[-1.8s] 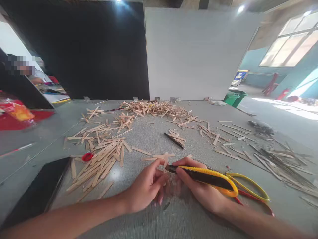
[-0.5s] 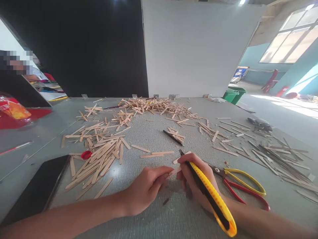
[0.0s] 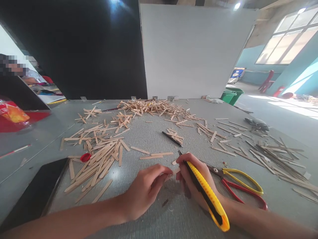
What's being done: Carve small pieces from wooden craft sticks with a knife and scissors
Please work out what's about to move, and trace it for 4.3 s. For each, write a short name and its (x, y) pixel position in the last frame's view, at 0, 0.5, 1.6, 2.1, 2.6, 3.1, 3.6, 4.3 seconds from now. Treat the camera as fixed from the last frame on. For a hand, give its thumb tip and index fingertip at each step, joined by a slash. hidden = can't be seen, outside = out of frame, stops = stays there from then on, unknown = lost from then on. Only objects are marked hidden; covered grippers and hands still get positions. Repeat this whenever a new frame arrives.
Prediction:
yellow and black utility knife: (204, 189) (201, 196) (194, 204) (194, 203) (198, 194) (199, 188) (199, 189) (201, 192)
wooden craft stick: (175, 173) (173, 175) (167, 176) (168, 176) (168, 173) (171, 169) stops
left hand: (167, 173)/(172, 179) (169, 175)/(169, 182) (165, 171)/(164, 184) (163, 170)/(163, 182) (161, 171)/(162, 180) (161, 169)/(168, 172) (162, 170)/(165, 178) (162, 169)/(163, 178)
right hand: (179, 161)/(177, 166) (174, 173)/(175, 172) (175, 189)/(169, 183) (174, 189)/(169, 181) (173, 170)/(172, 173) (173, 167)/(173, 167) stops

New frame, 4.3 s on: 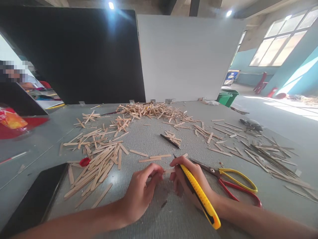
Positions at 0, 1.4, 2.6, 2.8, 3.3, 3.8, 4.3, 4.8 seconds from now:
yellow and black utility knife: (198, 192) (196, 196) (195, 195) (195, 195) (194, 196) (194, 194) (195, 195) (192, 186)
wooden craft stick: (168, 171) (170, 172) (170, 173) (170, 173) (170, 173) (170, 174) (169, 174) (165, 163)
left hand: (161, 171)/(162, 180) (164, 173)/(167, 175) (168, 177)/(167, 179) (168, 175)/(167, 181) (169, 175)/(168, 181) (166, 176)/(167, 181) (165, 171)/(168, 180) (164, 168)/(166, 175)
right hand: (173, 170)/(172, 170) (173, 182)/(172, 173) (174, 176)/(171, 173) (173, 177)/(171, 173) (173, 178)/(170, 173) (173, 179)/(169, 173) (172, 176)/(170, 173) (177, 169)/(173, 156)

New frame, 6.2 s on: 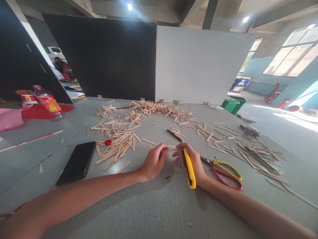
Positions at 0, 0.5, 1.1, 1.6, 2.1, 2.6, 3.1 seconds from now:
yellow and black utility knife: (189, 166) (193, 166) (190, 174) (199, 163) (226, 148) (213, 148) (213, 150)
wooden craft stick: (171, 149) (173, 152) (173, 157) (178, 148) (178, 123) (181, 127) (182, 129)
left hand: (173, 155)/(172, 149) (174, 156)/(173, 152) (174, 162)/(172, 159) (167, 145)/(166, 158) (186, 126)/(191, 136) (191, 131)/(193, 142) (188, 127)/(189, 139)
right hand: (177, 151)/(177, 150) (181, 149)/(181, 149) (175, 160)/(177, 156) (183, 147)/(184, 146) (197, 130)/(200, 132) (187, 142)/(194, 144) (190, 149)/(191, 149)

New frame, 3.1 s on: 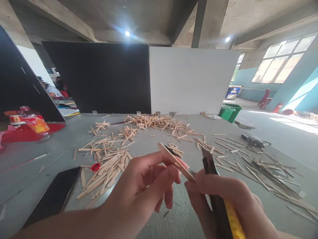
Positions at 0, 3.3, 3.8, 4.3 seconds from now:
yellow and black utility knife: (222, 202) hidden (212, 203) hidden
wooden craft stick: (176, 163) (178, 163) (172, 154) (181, 159)
left hand: (184, 164)/(187, 176) (190, 178)/(182, 168) (183, 165)/(181, 159) (183, 161)/(183, 169)

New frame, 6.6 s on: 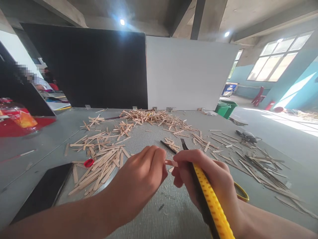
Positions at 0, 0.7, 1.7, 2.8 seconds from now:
yellow and black utility knife: (206, 192) (226, 188) (240, 198) (225, 204)
wooden craft stick: (170, 163) (180, 159) (172, 150) (172, 153)
left hand: (159, 159)/(165, 171) (166, 172)/(185, 170) (178, 167)/(178, 155) (179, 166)/(177, 158)
right hand: (176, 178)/(174, 169) (187, 156)/(185, 155) (198, 171)/(197, 161) (192, 176)/(186, 175)

